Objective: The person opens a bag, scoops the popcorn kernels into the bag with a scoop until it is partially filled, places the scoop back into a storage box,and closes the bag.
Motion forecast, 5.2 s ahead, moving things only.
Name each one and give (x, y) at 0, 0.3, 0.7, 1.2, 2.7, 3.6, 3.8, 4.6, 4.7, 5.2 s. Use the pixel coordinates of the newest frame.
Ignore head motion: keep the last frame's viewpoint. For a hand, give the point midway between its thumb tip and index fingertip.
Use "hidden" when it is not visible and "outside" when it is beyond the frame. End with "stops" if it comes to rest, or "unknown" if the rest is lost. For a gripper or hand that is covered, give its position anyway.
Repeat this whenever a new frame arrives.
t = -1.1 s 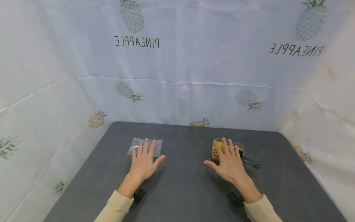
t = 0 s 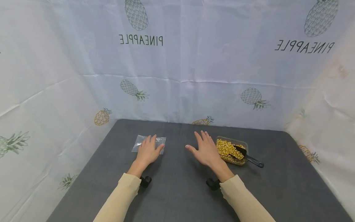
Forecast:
clear plastic zip bag: (149, 144) (149, 144) (150, 144) (150, 144) (160, 147) (163, 146) (164, 146) (163, 149) (163, 148) (162, 145)
left hand: (158, 141) (156, 140) (157, 143) (158, 146) (161, 148) (165, 148) (169, 150) (169, 151) (169, 152) (167, 156)
right hand: (191, 140) (185, 138) (180, 139) (177, 142) (169, 145) stops

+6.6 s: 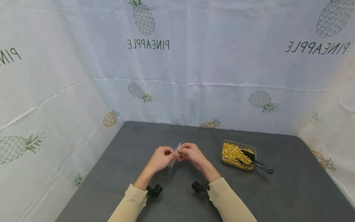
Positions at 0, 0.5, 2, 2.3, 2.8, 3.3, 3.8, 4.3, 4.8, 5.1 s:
clear plastic zip bag: (174, 155) (177, 157) (184, 161) (187, 159) (190, 159) (193, 156) (197, 153) (200, 156) (203, 155) (205, 154)
left hand: (174, 157) (176, 157) (185, 153) (187, 152) (190, 153) (191, 151) (190, 150) (190, 151) (197, 152) (196, 152)
right hand: (177, 152) (179, 155) (191, 152) (194, 151) (197, 152) (201, 151) (207, 151) (213, 153) stops

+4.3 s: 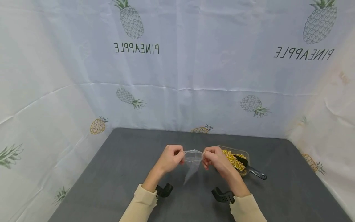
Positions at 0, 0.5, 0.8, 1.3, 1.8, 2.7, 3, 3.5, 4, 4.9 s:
clear plastic zip bag: (192, 163) (195, 163) (198, 161) (197, 157) (195, 159) (195, 160) (195, 159) (197, 160) (196, 160) (193, 158)
left hand: (182, 159) (189, 160) (189, 160) (196, 152) (203, 162) (203, 164) (203, 163) (204, 164) (204, 162) (199, 159)

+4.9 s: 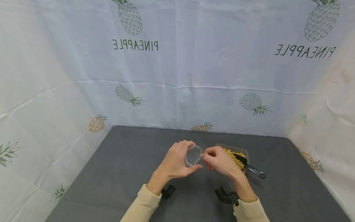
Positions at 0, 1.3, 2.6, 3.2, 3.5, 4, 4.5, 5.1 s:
right hand: (204, 163) (206, 162) (218, 164) (234, 163) (242, 165) (248, 169) stops

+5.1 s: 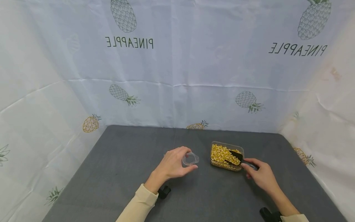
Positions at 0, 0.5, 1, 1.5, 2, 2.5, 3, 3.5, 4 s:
black plastic scoop: (241, 160) (242, 158) (244, 157) (241, 155) (238, 153) (230, 151) (223, 151) (214, 154) (209, 159)
right hand: (245, 163) (248, 161) (250, 160) (248, 159) (245, 157) (239, 155) (231, 155) (222, 158) (218, 160)

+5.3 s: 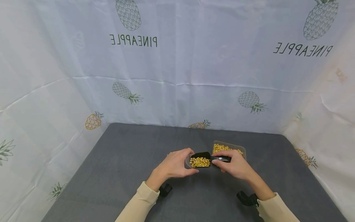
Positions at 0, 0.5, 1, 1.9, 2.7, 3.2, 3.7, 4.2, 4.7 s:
black plastic scoop: (209, 160) (207, 159) (208, 159) (211, 156) (214, 158) (223, 156) (235, 156) (244, 157) (249, 157)
left hand: (197, 165) (196, 165) (197, 166) (199, 162) (198, 164) (197, 161) (196, 159) stops
right hand: (213, 161) (211, 162) (210, 160) (215, 158) (218, 159) (229, 159) (241, 159) (251, 158) (255, 158)

